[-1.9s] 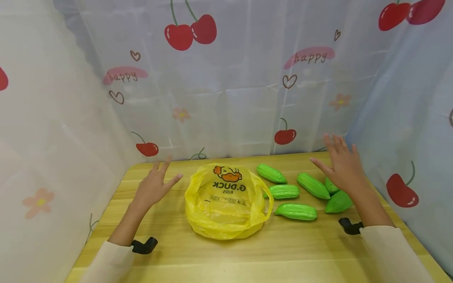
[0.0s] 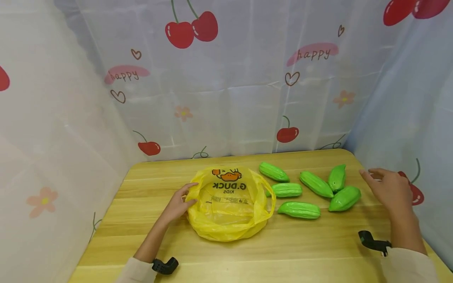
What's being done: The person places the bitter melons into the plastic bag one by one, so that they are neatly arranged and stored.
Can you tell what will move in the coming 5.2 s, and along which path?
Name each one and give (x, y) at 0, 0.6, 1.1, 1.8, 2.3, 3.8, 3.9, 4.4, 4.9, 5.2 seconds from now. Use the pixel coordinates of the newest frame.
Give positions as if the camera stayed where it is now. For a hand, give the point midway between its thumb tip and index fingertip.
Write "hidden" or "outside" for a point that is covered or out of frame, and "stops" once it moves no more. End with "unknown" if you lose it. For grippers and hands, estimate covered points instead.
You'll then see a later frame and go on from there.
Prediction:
green bitter melon: (345, 199) (345, 199) (345, 199) (344, 198) (347, 197) (339, 183) (337, 183) (327, 183) (315, 184) (308, 184)
right hand: (368, 172) (365, 182) (363, 184) (352, 187) (352, 187) (345, 171) (343, 170) (332, 170) (320, 171) (313, 171)

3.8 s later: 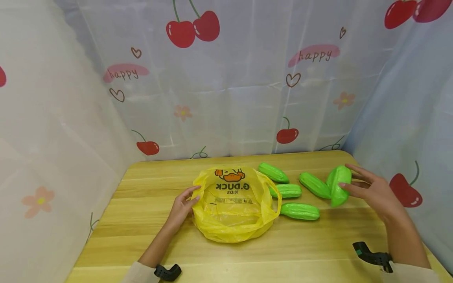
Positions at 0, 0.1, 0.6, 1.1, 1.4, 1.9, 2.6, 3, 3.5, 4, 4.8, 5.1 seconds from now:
green bitter melon: (340, 186) (338, 185) (329, 186) (318, 186) (311, 186) (297, 186) (278, 186) (263, 187) (251, 191) (242, 193) (232, 198) (226, 198)
right hand: (345, 173) (344, 172) (333, 171) (321, 173) (314, 173) (300, 172) (280, 171) (265, 173) (251, 178) (245, 182) (234, 187) (229, 187)

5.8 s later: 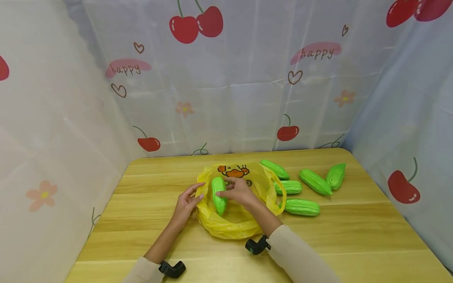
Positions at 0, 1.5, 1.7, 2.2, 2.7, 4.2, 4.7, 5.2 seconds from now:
right hand: (222, 186) (218, 189) (218, 190) (219, 194) (228, 197) (282, 164) (302, 159) (320, 159)

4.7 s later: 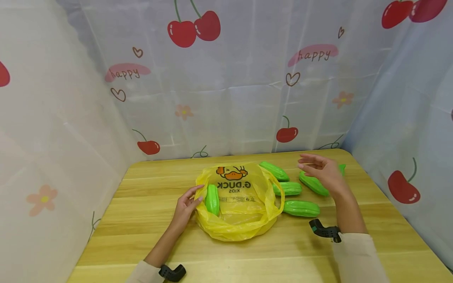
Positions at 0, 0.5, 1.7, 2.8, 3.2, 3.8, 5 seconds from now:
green bitter melon: (340, 171) (340, 171) (335, 178) (335, 176) (333, 175) (331, 167) (307, 158)
right hand: (301, 160) (319, 159) (343, 167) (342, 173) (341, 173) (339, 166) (314, 154)

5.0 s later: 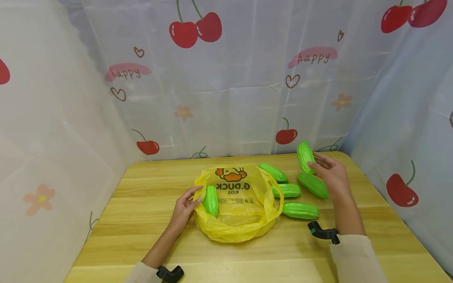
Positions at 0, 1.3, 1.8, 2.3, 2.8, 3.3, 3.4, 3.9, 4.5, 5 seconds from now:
green bitter melon: (306, 159) (288, 160) (273, 167) (254, 181) (240, 194) (234, 198) (233, 198) (231, 198) (228, 199) (227, 200)
right hand: (313, 156) (295, 160) (280, 169) (260, 181) (244, 194) (237, 198) (236, 199) (232, 198) (229, 198) (228, 199)

